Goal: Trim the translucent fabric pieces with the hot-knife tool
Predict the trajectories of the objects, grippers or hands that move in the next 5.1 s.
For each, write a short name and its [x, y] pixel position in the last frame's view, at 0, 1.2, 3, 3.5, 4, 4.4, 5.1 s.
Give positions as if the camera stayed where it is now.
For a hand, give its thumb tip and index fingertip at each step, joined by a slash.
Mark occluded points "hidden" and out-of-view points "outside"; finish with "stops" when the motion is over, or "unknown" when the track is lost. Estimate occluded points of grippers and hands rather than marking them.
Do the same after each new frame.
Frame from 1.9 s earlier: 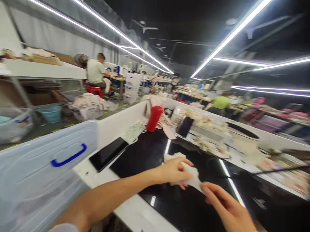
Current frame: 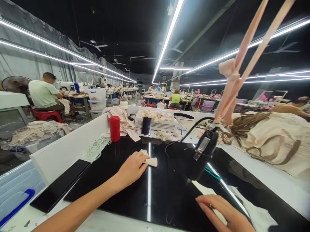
translucent fabric piece: [209, 195] [211, 198] hidden hidden [159, 212] [155, 214] [135, 204]
left hand: [146, 164]/[150, 160] [192, 209]/[198, 211] unknown

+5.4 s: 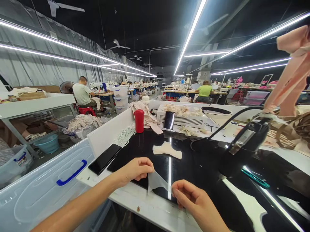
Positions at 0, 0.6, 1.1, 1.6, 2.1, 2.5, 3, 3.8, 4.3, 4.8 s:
translucent fabric piece: [157, 181] [152, 183] [167, 180] [174, 179] [174, 176] stops
translucent fabric piece: hidden hidden hidden outside outside [308, 220] outside outside stops
left hand: [153, 171]/[151, 172] [153, 172]/[152, 173] [166, 170]/[167, 172] [168, 169]/[170, 171] [169, 170]/[169, 171] [168, 169]/[169, 170] [169, 169]/[169, 170] [168, 170]/[168, 169] stops
right hand: [170, 188]/[172, 196] [171, 194]/[170, 203] [185, 191]/[182, 197] [194, 191]/[188, 192] [307, 213]/[299, 216] [293, 211]/[300, 215] [297, 215]/[306, 219] outside outside outside

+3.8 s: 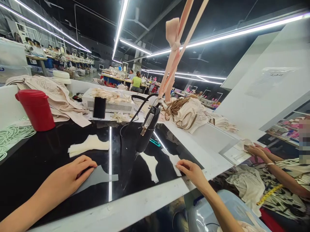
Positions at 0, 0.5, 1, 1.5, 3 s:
translucent fabric piece: [174, 161] [174, 161] [174, 160] [178, 150] [107, 202]
left hand: [94, 170]/[96, 168] [93, 169]/[95, 167] [92, 169]/[95, 166] [93, 168]/[96, 166] [112, 206]/[105, 210]
right hand: [175, 164]/[177, 168] [175, 161]/[176, 162] [178, 157]/[178, 159] [187, 143]/[184, 149] [116, 193]/[116, 201]

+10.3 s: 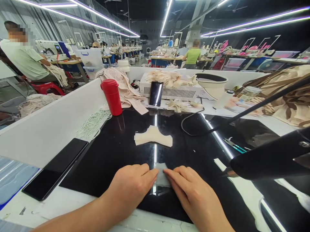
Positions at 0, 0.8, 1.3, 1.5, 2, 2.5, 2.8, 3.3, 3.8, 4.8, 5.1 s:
black hot-knife tool: [276, 157] [276, 157] [276, 157] [276, 157] [276, 157] [276, 157] outside [251, 137] [237, 133] [216, 134] [221, 132]
translucent fabric piece: [161, 177] [162, 176] [164, 178] [163, 178] [163, 176] [175, 187] stops
left hand: [154, 174]/[158, 172] [160, 178]/[161, 170] [167, 187]/[166, 174] [167, 187]/[166, 174] [167, 188]/[166, 174] [174, 199]/[170, 182] [175, 200]/[171, 182] stops
right hand: [173, 177]/[164, 172] [172, 176]/[163, 171] [172, 175]/[162, 171] [171, 175]/[163, 170] [175, 174]/[165, 170] outside [274, 140]/[273, 122] [209, 146]/[220, 125] [199, 141]/[211, 123] [190, 138]/[199, 122] [193, 138]/[205, 121]

